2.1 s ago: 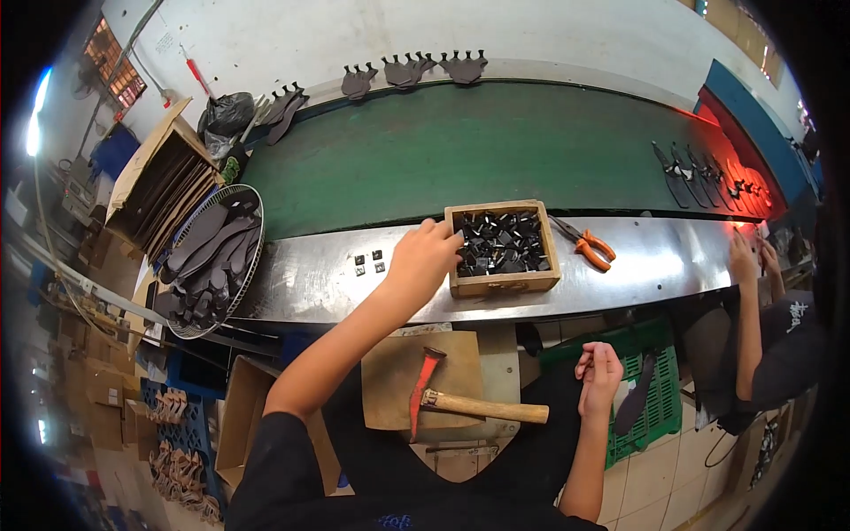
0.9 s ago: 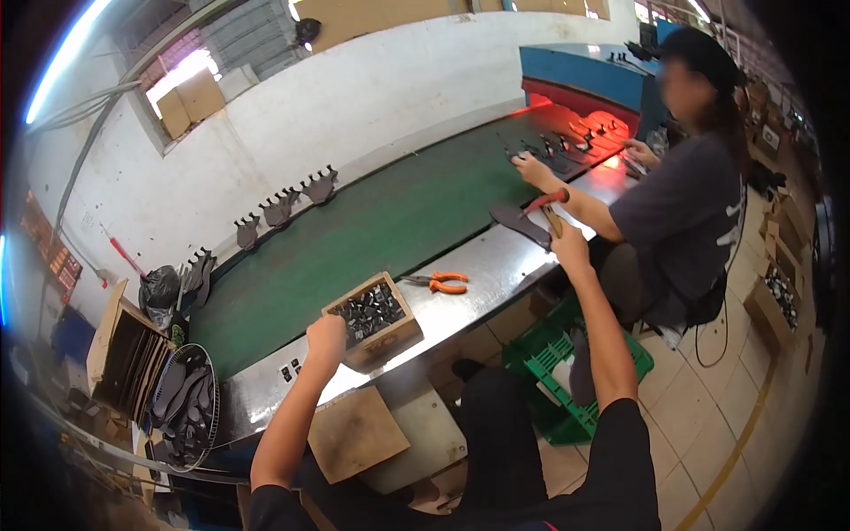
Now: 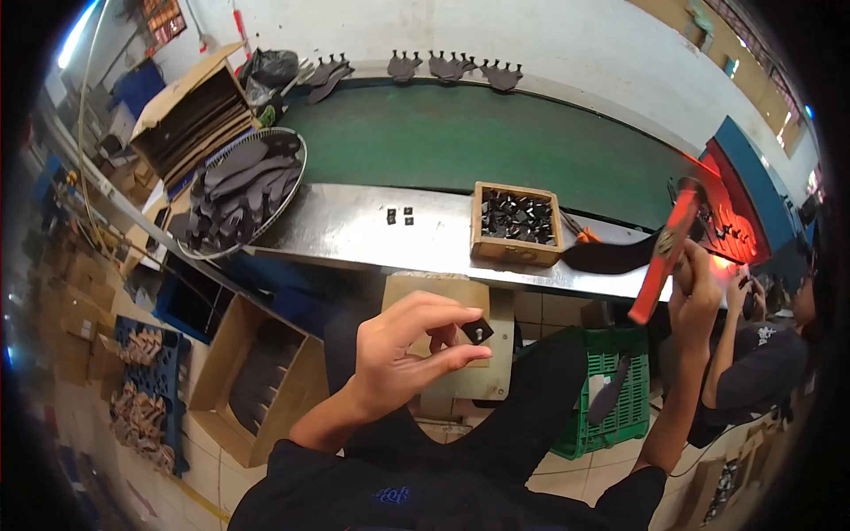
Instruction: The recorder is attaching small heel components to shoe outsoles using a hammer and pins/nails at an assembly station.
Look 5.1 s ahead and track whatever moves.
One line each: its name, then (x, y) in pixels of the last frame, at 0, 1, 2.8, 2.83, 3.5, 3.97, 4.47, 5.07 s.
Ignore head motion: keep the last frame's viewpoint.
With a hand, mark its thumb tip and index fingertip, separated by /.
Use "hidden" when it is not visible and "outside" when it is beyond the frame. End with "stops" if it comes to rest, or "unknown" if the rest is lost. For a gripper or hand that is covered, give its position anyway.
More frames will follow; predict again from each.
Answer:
red-headed hammer with wooden handle: (677, 259) (523, 315) (458, 290) (459, 291) (499, 307) (469, 309) (482, 316) (517, 299)
dark shoe outsole with heel: (614, 256) (387, 333) (437, 359) (438, 359) stops
small black heel tip: (477, 331) (411, 345) hidden hidden (441, 293) hidden hidden (438, 296)
left hand: (479, 353)/(474, 313) (412, 357)/(380, 281) (442, 300)/(438, 285) (442, 301)/(438, 286) (443, 305)/(445, 289) (441, 307)/(440, 283) (443, 327)/(404, 258) (439, 320)/(433, 284)
right hand: (680, 265)/(685, 241) (471, 347)/(465, 322) (450, 298)/(443, 281) (450, 299)/(443, 281) (481, 336)/(485, 300) (464, 326)/(468, 296) (481, 343)/(480, 314) (493, 317)/(496, 286)

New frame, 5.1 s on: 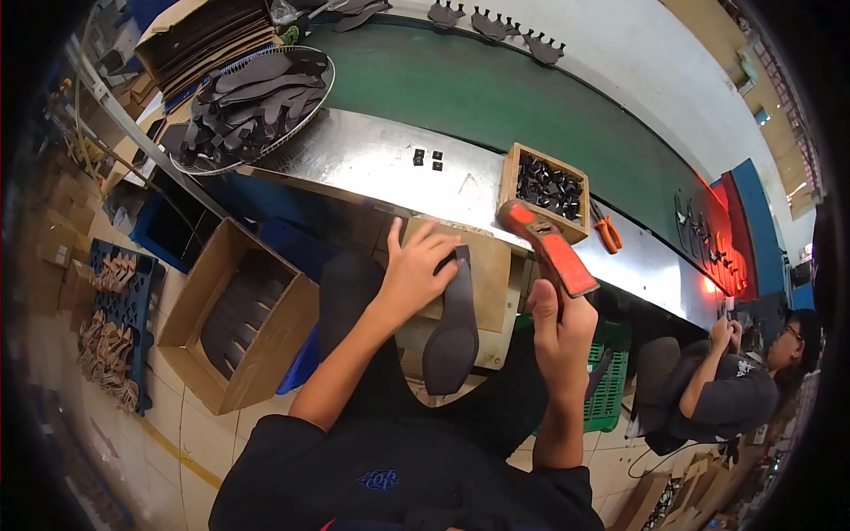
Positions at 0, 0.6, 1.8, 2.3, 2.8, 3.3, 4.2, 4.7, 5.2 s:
red-headed hammer with wooden handle: (550, 269) (473, 288) (473, 288) (473, 288) (473, 288) (473, 288) (460, 293) (515, 306) (674, 272)
dark shoe outsole with heel: (454, 323) (458, 437) (456, 493) (448, 512) (456, 480) (400, 330) (286, 70) stops
small black heel tip: (462, 251) (489, 374) (524, 449) (515, 478) (501, 413) hidden hidden hidden hidden
left hand: (459, 276)/(459, 237) (482, 399)/(484, 400) (503, 470)/(510, 473) (488, 498)/(485, 496) (496, 439)/(483, 445) (386, 244)/(394, 250) (538, 165)/(541, 164) (526, 167)/(530, 163) (535, 169)/(533, 162)
right hand: (537, 283)/(544, 253) (493, 373)/(478, 344) (523, 461)/(515, 432) (514, 481)/(511, 462) (527, 410)/(519, 401) (555, 388)/(537, 383) (521, 331)/(535, 311) (541, 337)/(555, 333) (668, 272)/(668, 277)

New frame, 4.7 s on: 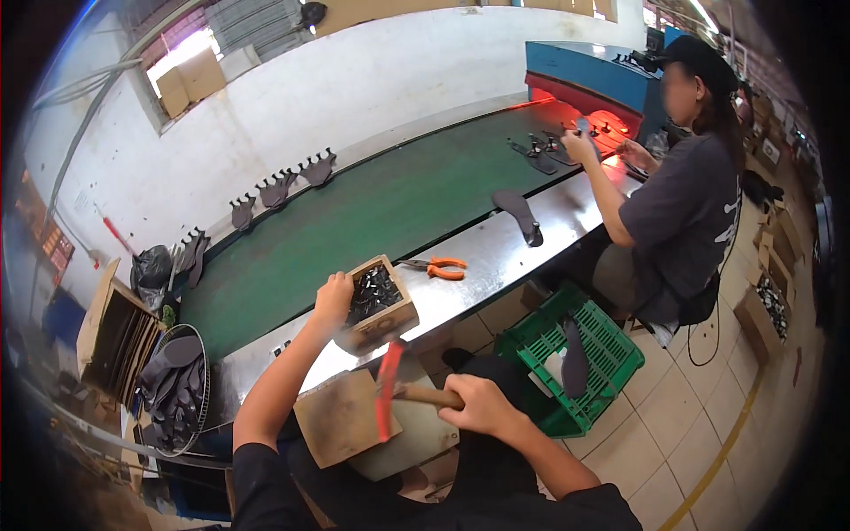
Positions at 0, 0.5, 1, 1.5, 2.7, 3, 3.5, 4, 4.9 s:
red-headed hammer with wooden handle: (418, 394) (543, 212) (557, 193) (415, 339) (365, 403) (360, 368) (341, 372) (341, 386) (333, 392)
dark shoe outsole with heel: (518, 215) (518, 215) (518, 215) (518, 215) (518, 215) (388, 428) (429, 421) (441, 416) (442, 413)
small black heel tip: hidden hidden (312, 334) (271, 443) (341, 434) (339, 392) (333, 395) hidden hidden
left hand: (348, 290)/(348, 284) (347, 290)/(343, 286) (305, 335)/(304, 334) (282, 456)/(262, 438) (334, 442)/(297, 397) (320, 380)/(301, 360) (340, 401)/(332, 394) stops
right hand: (438, 407)/(450, 392) (534, 221)/(541, 223) (560, 205)/(566, 195) (431, 322)/(405, 314) (351, 439)/(346, 420) (349, 398)/(346, 387) (340, 392)/(339, 380) (346, 399)/(344, 390) (339, 404)/(334, 392)

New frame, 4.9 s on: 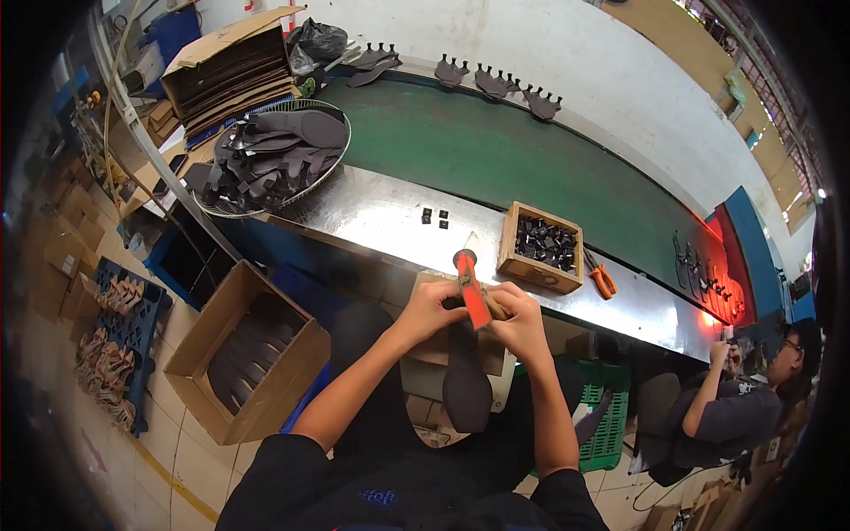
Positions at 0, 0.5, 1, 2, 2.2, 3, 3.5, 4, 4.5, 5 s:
red-headed hammer with wooden handle: (487, 300) (520, 324) (495, 328) (550, 321) (531, 308) (485, 353) stops
dark shoe outsole with heel: (465, 369) (466, 369) (465, 376) (461, 376) (472, 406) (466, 487) outside outside (446, 315) (316, 143)
small black heel tip: hidden (471, 300) (470, 302) (470, 305) (482, 348) (509, 466) outside outside (365, 229) hidden
left hand: (472, 312)/(475, 294) (474, 314)/(474, 300) (472, 314)/(475, 300) (465, 327)/(465, 290) (475, 365)/(482, 349) (498, 482)/(485, 484) outside outside (379, 241)/(377, 236) (272, 130)/(261, 118)
right hand: (480, 313)/(485, 300) (515, 352)/(523, 312) (494, 355)/(503, 316) (540, 348)/(552, 310) (526, 330)/(536, 297) (512, 479)/(497, 459) outside outside (581, 397)/(559, 395) (583, 380)/(572, 379)

